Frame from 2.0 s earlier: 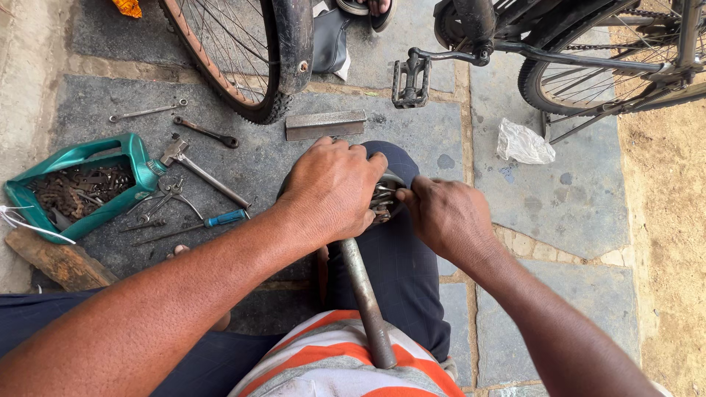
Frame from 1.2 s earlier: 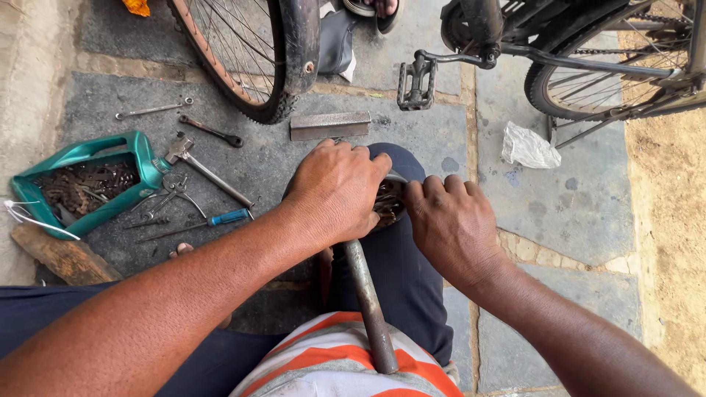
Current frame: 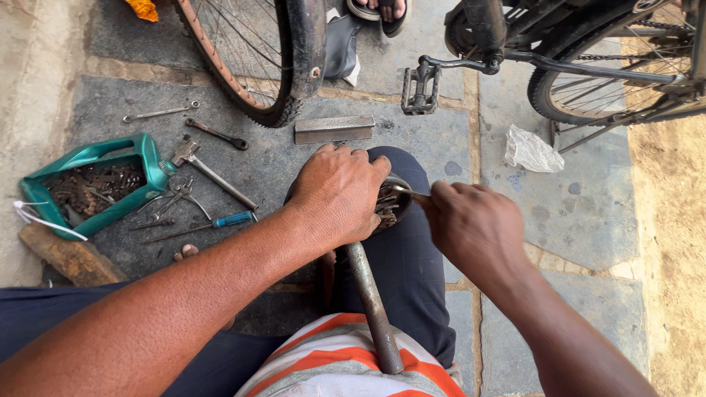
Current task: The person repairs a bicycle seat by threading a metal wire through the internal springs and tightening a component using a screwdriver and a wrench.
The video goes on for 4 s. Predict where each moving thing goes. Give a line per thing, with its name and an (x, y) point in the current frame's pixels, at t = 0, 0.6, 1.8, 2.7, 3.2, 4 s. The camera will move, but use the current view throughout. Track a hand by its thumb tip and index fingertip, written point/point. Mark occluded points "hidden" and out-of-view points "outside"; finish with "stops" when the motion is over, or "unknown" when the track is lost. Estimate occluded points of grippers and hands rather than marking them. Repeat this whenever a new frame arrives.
black bicycle seat with springs and metal post: (371, 215) (249, 201) (226, 266) (243, 257) (255, 245) (274, 245)
small open-ended spanner: (413, 194) (368, 193) hidden (287, 198) stops
medium open-ended spanner: (168, 205) hidden (188, 208) (257, 242) (260, 245) (266, 249)
left hand: (371, 217)/(368, 173) (248, 210)/(214, 143) (235, 278)/(195, 248) (245, 265)/(210, 233) (255, 255)/(230, 229) (277, 259)/(254, 222)
right hand: (419, 201)/(442, 209) (378, 201)/(385, 200) (215, 199)/(205, 193) (296, 242)/(294, 238) (275, 234)/(279, 233) (304, 253)/(314, 252)

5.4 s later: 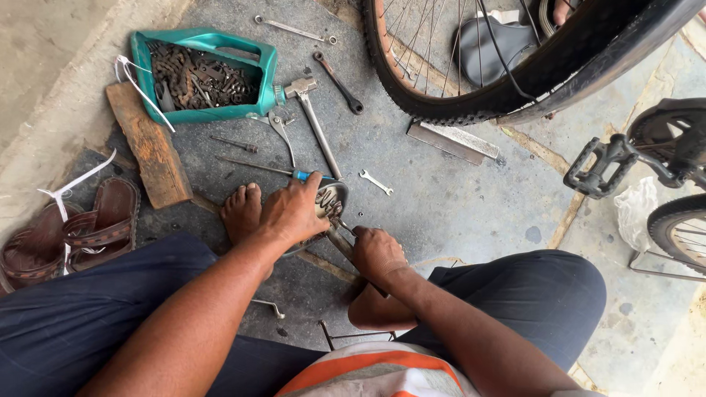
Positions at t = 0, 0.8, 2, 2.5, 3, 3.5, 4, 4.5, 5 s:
black bicycle seat with springs and metal post: (327, 213) (329, 213) (322, 219) (328, 208) (323, 201) (292, 184) (290, 187) (298, 187) (301, 189)
medium open-ended spanner: (346, 227) (349, 230) hidden (369, 148) stops
slim silver ring spanner: (295, 30) (295, 30) (295, 30) (296, 3) (331, 22) (358, 50) stops
long offset ring wrench: (265, 303) (265, 303) (265, 303) (265, 303) (265, 303) (265, 303) (265, 303) (352, 226) (331, 213)
left hand: (326, 224)/(318, 176) (329, 224)/(319, 176) (325, 226)/(303, 179) (331, 222)/(310, 176) (325, 217)/(304, 169) (299, 185)/(260, 151) (298, 180)/(260, 153) (298, 177)/(254, 150) (306, 174)/(263, 152)
right hand: (361, 243)/(358, 239) (362, 246)/(364, 244) (384, 204)/(390, 204) (346, 65)/(336, 43) (359, 61)/(355, 50) (324, 274)/(307, 277) (346, 295)/(338, 293) (349, 230)/(353, 225) (327, 217)/(334, 212)

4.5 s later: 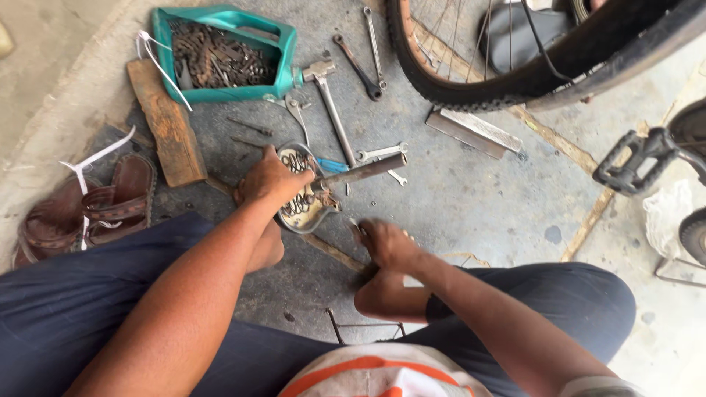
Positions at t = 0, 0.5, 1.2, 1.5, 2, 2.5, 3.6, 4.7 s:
black bicycle seat with springs and metal post: (308, 189) (311, 190) (336, 196) (337, 192) (341, 187) (346, 167) (348, 179) (362, 172)
long offset ring wrench: (361, 230) (340, 215) (402, 204) (405, 199) (380, 179) (377, 156) hidden (390, 214)
left hand: (309, 179)/(266, 149) (317, 175)/(275, 150) (339, 196)/(301, 152) (330, 195)/(291, 152) (347, 223)/(320, 193) (384, 187)/(370, 186) (379, 221)/(376, 214) (357, 216)/(363, 242)
right hand: (357, 234)/(362, 230) (336, 220)/(343, 215) (421, 202)/(440, 202) (419, 199)/(441, 198) (400, 166)/(401, 166) (393, 134)/(393, 129) (401, 184)/(410, 184) (377, 250)/(394, 235)

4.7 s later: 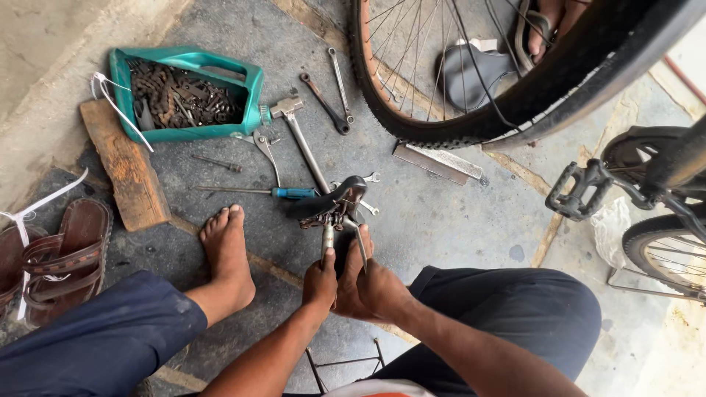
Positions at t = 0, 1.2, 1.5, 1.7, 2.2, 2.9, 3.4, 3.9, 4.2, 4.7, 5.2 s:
black bicycle seat with springs and metal post: (330, 205) (366, 154) (374, 177) (369, 151) (369, 139) (374, 130) (369, 139) (369, 120) (397, 147) (407, 130) (381, 146)
long offset ring wrench: (361, 245) (389, 204) (409, 201) (402, 192) (412, 214) (406, 188) (417, 224) (384, 188) (424, 186) (426, 192) (424, 235)
left hand: (329, 249)/(337, 274) (385, 216)/(372, 240) (396, 259)/(385, 289) (385, 237)/(366, 261) (378, 230)/(370, 245) (388, 229)/(368, 241) (350, 218)/(339, 218) (378, 216)/(366, 225) (396, 235)/(377, 245) (393, 233)/(379, 237) (359, 228)/(347, 230)
right hand: (352, 281)/(367, 264) (378, 246)/(383, 238) (409, 215)/(415, 206) (399, 223)/(404, 213) (408, 276)/(411, 255) (404, 226)/(410, 213) (418, 278)/(409, 278) (374, 242)/(375, 234) (422, 213)/(428, 201) (420, 219)/(424, 210) (429, 293)/(411, 287)

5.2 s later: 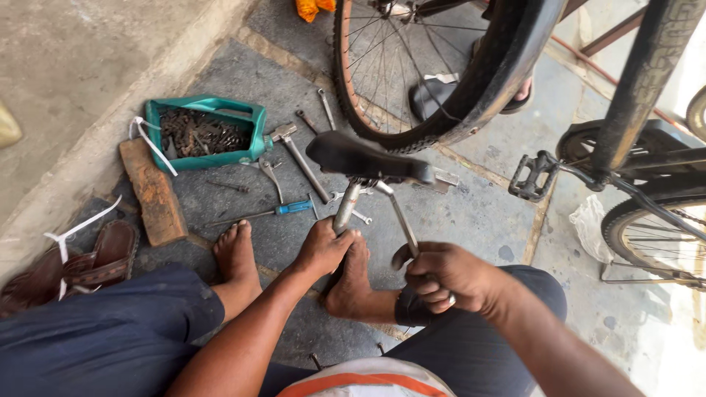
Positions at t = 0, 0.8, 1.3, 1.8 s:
black bicycle seat with springs and metal post: (365, 161) (373, 133) (370, 155) (373, 149)
long offset ring wrench: (402, 218) (405, 186) (399, 213) (396, 201)
left hand: (354, 231)/(345, 236) (378, 220)/(363, 228) (348, 224)/(341, 229) (375, 231)/(362, 237)
right hand: (412, 268)/(397, 265) (399, 210)/(400, 204) (404, 256)/(395, 251) (391, 228)/(394, 222)

